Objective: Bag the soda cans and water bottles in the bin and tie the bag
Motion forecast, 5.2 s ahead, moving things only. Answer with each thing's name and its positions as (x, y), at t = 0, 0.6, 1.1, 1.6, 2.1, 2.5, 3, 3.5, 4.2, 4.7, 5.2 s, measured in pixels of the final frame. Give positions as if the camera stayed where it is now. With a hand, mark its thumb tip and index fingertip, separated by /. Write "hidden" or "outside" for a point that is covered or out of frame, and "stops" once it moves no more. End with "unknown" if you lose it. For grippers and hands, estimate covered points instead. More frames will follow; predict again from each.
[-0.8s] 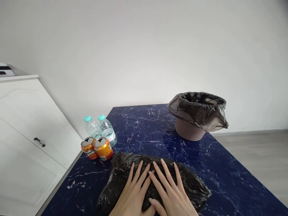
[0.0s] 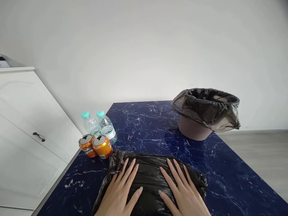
flat black plastic bag: (150, 181) (155, 185) (168, 185) (182, 185) (190, 175) (184, 172) (182, 160) (166, 143) (160, 137) (159, 131) (158, 125)
small mauve trash bin: (198, 123) (198, 123) (198, 123) (198, 123) (198, 123) (198, 123) (198, 123) (198, 123) (198, 123) (198, 121) (206, 127)
black bin liner: (206, 108) (206, 108) (206, 108) (206, 108) (206, 108) (206, 108) (206, 108) (206, 108) (206, 108) (204, 104) (212, 110)
right hand: (161, 192)/(160, 166) (174, 199)/(166, 169) unknown

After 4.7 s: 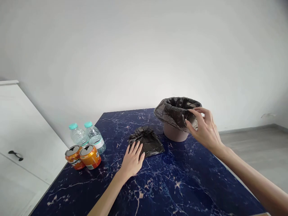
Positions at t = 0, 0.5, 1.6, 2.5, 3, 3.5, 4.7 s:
flat black plastic bag: (147, 138) (146, 133) (149, 126) (157, 128) (162, 130) stops
small mauve trash bin: (177, 127) (183, 131) (195, 143) (194, 143) (195, 147) stops
black bin liner: (179, 112) (185, 117) (200, 129) (201, 130) (204, 132) stops
right hand: (187, 120)/(188, 110) (193, 116)/(196, 116) (218, 132)/(218, 128) (219, 135)/(220, 124) (145, 164)/(147, 172) (140, 161)/(144, 169) (140, 162)/(145, 171)

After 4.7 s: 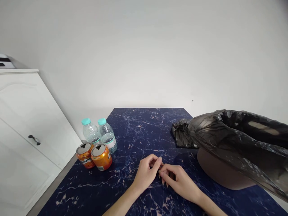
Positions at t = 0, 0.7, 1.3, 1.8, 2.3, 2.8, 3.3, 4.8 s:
left hand: (163, 158)/(163, 167) (163, 158)/(162, 168) (163, 158)/(163, 168) (163, 158)/(162, 168) (164, 158)/(162, 169) (163, 158)/(162, 168) (163, 159)/(163, 168) (165, 164)/(165, 173)

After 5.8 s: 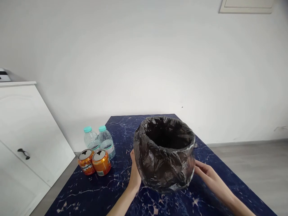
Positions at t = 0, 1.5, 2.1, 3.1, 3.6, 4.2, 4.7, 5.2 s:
black bin liner: (165, 152) (163, 151) (166, 152) (166, 152) (166, 152) (166, 152) (168, 151) (172, 151)
water bottle with teal cap: (106, 142) (106, 142) (108, 144) (175, 121) (170, 133) (171, 133) (165, 133) (170, 136)
left hand: (139, 154)/(137, 147) (124, 133)/(120, 128) (110, 129)/(109, 125) (190, 101)/(195, 88) (185, 121)/(189, 114) (184, 122)/(187, 112) (172, 116)/(177, 110) (183, 120)/(183, 116)
right hand: (190, 164)/(182, 163) (177, 152)/(176, 152) (188, 144)/(184, 149) unknown

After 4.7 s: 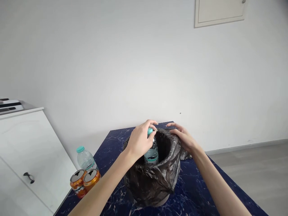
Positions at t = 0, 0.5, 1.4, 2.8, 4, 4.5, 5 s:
water bottle with teal cap: (151, 149) (155, 152) (145, 156) stops
water bottle with teal cap: (86, 161) (86, 161) (85, 164) (130, 128) (155, 151) (160, 151) (160, 151)
left hand: (154, 132)/(158, 126) (163, 136)/(164, 132) (84, 151)/(76, 147) (119, 129)/(114, 116) (161, 139)/(162, 133) (149, 137)/(149, 132) (87, 164)/(86, 162)
right hand: (168, 131)/(167, 126) (173, 138)/(174, 139) (173, 143)/(172, 144) (166, 140)/(160, 134) (168, 140)/(161, 137) (167, 140)/(171, 149) (169, 130)/(166, 130)

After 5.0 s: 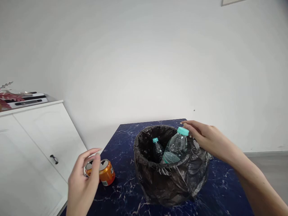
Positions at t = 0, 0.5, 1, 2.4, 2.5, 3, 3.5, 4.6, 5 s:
orange soda can: (90, 170) (93, 172) (86, 169) (156, 149) stops
orange soda can: (106, 172) (106, 172) (106, 172) (106, 172) (106, 172) (107, 173) (129, 127) (173, 149) (173, 149)
left hand: (100, 154)/(99, 151) (94, 174)/(92, 160) (89, 165)/(81, 156) (126, 138)/(125, 130) (114, 144)/(112, 138) (111, 167)/(106, 157) (133, 138)/(115, 108) (138, 133)/(137, 128) (134, 150)/(142, 159)
right hand: (186, 125)/(180, 126) (195, 117)/(190, 114) (189, 120)/(186, 118) (180, 127)/(177, 124) (180, 127)/(177, 124) (178, 128)/(176, 125) (179, 127)/(177, 124) (189, 124)/(189, 123) (186, 131)/(185, 134)

